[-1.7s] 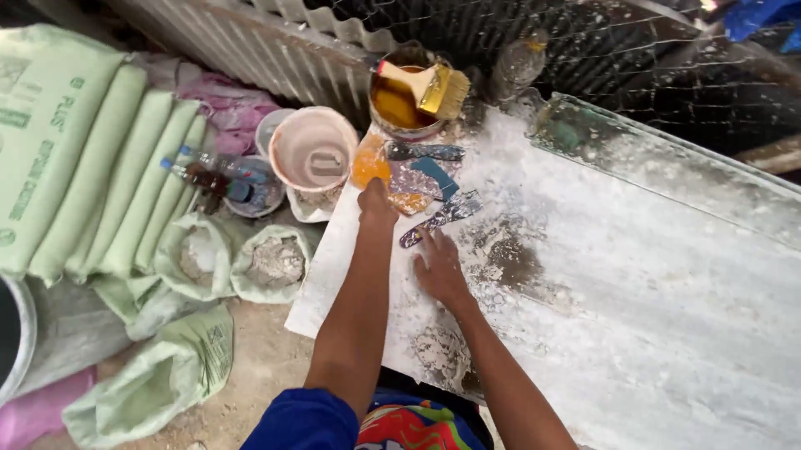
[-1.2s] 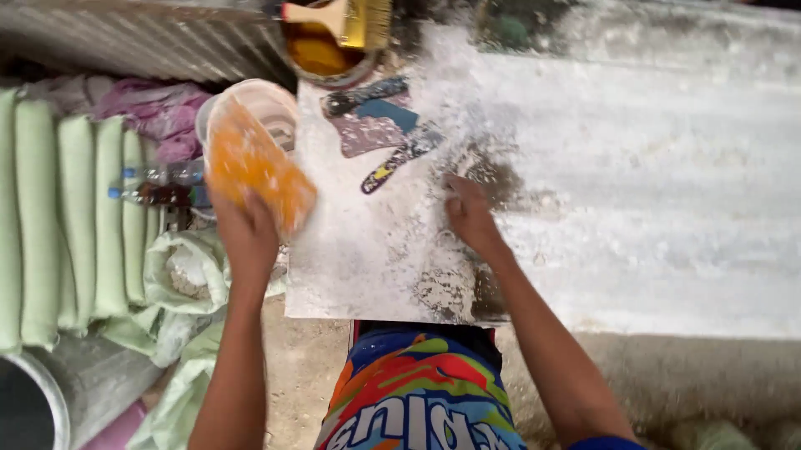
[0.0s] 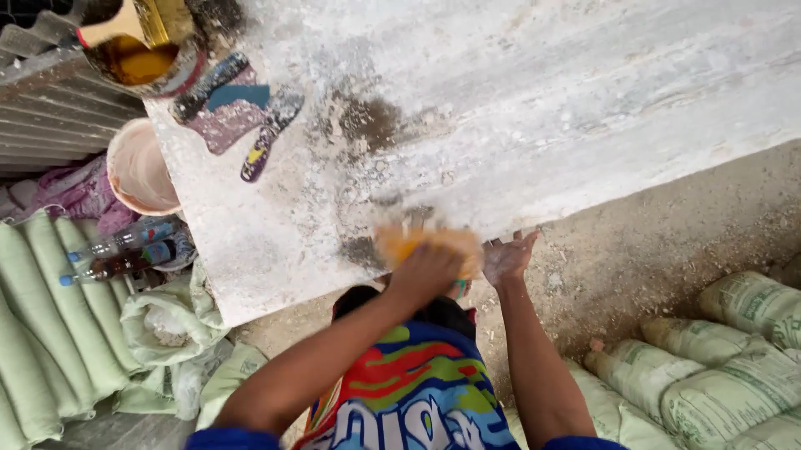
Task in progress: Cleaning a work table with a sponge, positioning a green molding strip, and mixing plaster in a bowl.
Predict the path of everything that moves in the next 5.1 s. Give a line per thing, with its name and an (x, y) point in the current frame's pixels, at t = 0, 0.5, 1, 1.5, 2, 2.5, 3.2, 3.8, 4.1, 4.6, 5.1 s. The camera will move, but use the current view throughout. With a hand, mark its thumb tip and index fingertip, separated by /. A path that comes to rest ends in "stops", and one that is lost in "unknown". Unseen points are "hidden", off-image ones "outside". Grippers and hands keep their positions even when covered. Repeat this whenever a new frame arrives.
orange plastic scraper: (428, 247) (273, 263) (312, 214) (369, 144) (271, 117) (402, 34) (583, 58) (636, 130) (562, 135) outside (577, 55)
left hand: (456, 271)/(458, 258) (263, 254)/(242, 256) (315, 211)/(299, 204) (368, 145)/(347, 138) (267, 118)/(254, 109) (395, 30)/(392, 6) (564, 53)/(535, 37) (622, 123)/(587, 113) (529, 128)/(500, 118) (776, 37)/(751, 16) (514, 67)/(517, 64)
right hand: (542, 241)/(520, 228) (576, 227)/(589, 222) (525, 146)/(542, 128) (525, 147)/(544, 124) (518, 141)/(537, 123) (517, 138)/(537, 119) (650, 109)/(653, 80) (678, 88)/(693, 60) (796, 107)/(799, 92) outside outside

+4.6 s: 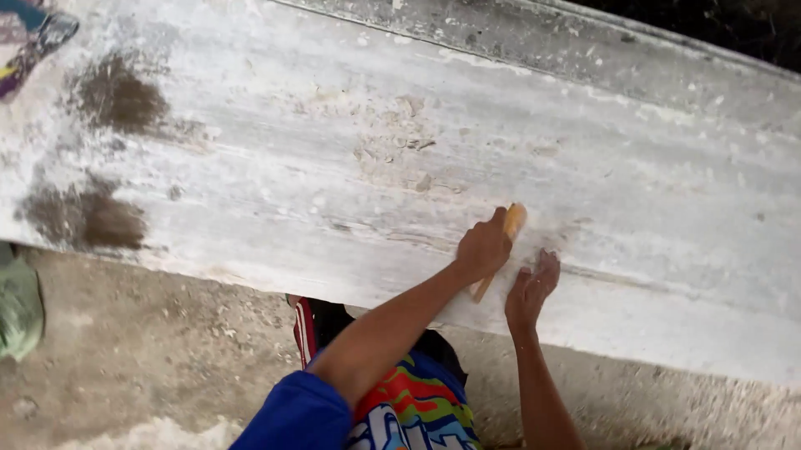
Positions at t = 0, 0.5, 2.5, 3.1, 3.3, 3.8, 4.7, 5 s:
orange plastic scraper: (501, 250) (314, 156) (507, 139) (506, 189) (566, 249) (415, 242) (541, 282) (350, 294)
left hand: (510, 239)/(508, 212) (294, 136)/(295, 135) (508, 121)/(507, 111) (511, 186)/(502, 175) (565, 241)/(556, 236) (417, 238)/(407, 229) (534, 268)/(531, 242) (355, 272)/(343, 265)
right hand: (527, 267)/(543, 252) (550, 263)/(565, 243) (761, 264)/(778, 247) (779, 263)/(785, 243) (776, 264)/(781, 244) (750, 325)/(757, 316) (634, 353)/(605, 348) (628, 362)/(592, 345)

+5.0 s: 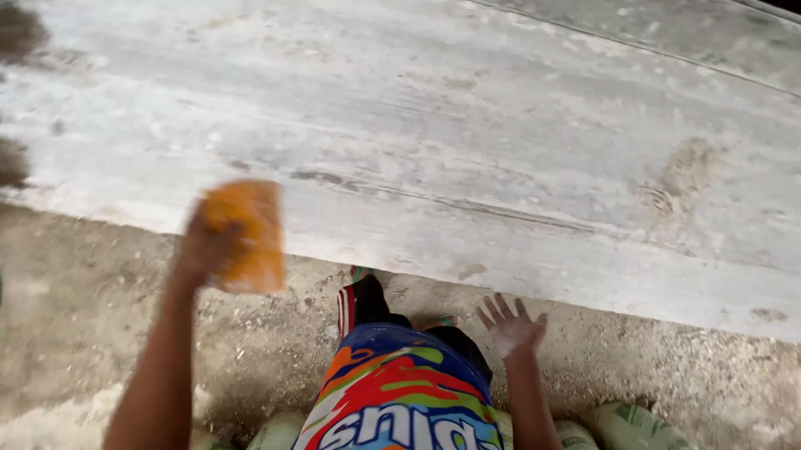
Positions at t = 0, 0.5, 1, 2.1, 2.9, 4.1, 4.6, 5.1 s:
orange plastic scraper: (245, 236) (386, 213) (482, 261) (562, 196) (717, 164) (740, 219) outside outside
left hand: (248, 212)/(238, 206) (406, 200)/(382, 182) (508, 247)/(478, 220) (560, 185)/(553, 180) (721, 151)/(707, 128) (743, 208)/(731, 201) outside outside
right hand: (547, 310)/(517, 296) (592, 322)/(556, 320) (736, 300)/(723, 286) (787, 282)/(794, 268) outside outside outside outside

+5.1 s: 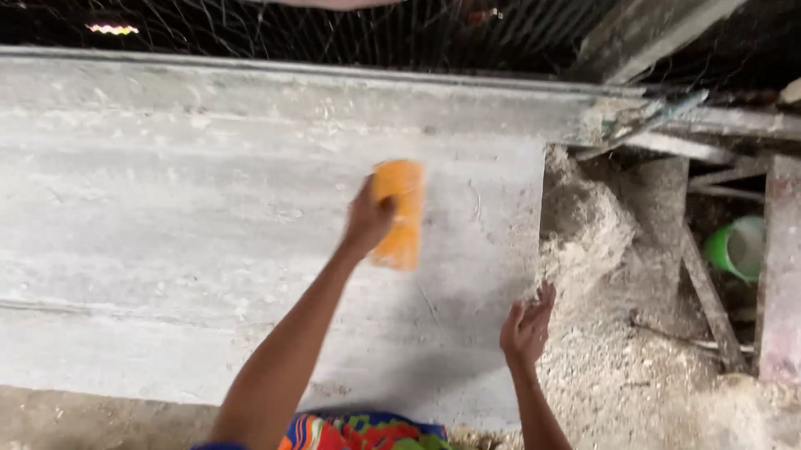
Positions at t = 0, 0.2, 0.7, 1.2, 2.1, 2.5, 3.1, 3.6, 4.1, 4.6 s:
orange plastic scraper: (398, 214) (400, 213) (341, 218) (479, 197) (277, 374) (182, 342) (380, 346) (475, 327) (487, 363) (474, 263)
left hand: (403, 191)/(386, 165) (401, 188)/(387, 162) (347, 207)/(332, 188) (482, 183)/(476, 170) (277, 358)/(277, 322) (179, 337)/(170, 320) (377, 344)/(362, 326) (477, 321)/(446, 292) (492, 358)/(457, 331) (486, 254)/(455, 233)
right hand: (520, 295)/(549, 277) (517, 291)/(549, 275) (515, 293)/(545, 276) (521, 294)/(551, 278) (445, 354)/(479, 331) outside (553, 442)/(568, 407) (589, 380)/(578, 353) (574, 390)/(556, 369) (613, 376)/(593, 352)

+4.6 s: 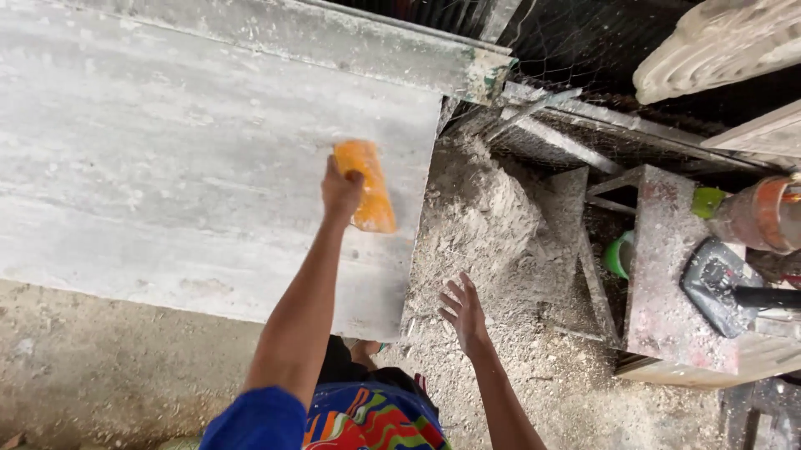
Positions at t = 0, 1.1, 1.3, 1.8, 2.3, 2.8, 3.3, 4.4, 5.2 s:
orange plastic scraper: (365, 186) (196, 378) (107, 399) outside outside outside outside outside outside
left hand: (374, 174)/(352, 159) (125, 401)/(135, 391) (8, 431)/(26, 418) outside outside outside outside outside outside
right hand: (467, 278)/(461, 272) (217, 323)/(222, 310) (116, 352)/(128, 356) outside outside outside outside outside outside

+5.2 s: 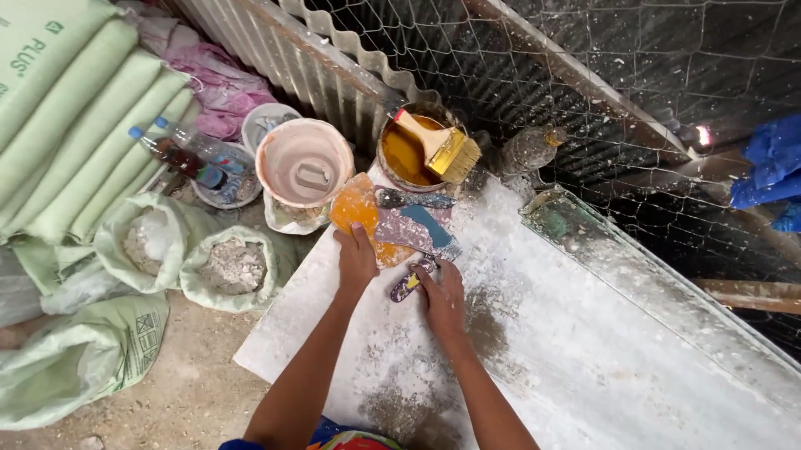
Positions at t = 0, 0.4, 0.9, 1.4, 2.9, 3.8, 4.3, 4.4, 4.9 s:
putty knife with purple and yellow handle: (422, 271) (404, 288) (407, 226) stops
long green molding strip: (663, 294) (663, 294) (663, 294) (663, 294) outside outside outside outside outside
left hand: (355, 223)/(352, 233) (384, 275)/(388, 283) (386, 235)/(385, 226) (543, 265)/(577, 246) outside outside outside outside outside
right hand: (418, 286)/(412, 267) (408, 297)/(403, 286) (503, 346)/(513, 330) (575, 449)/outside outside outside outside outside outside

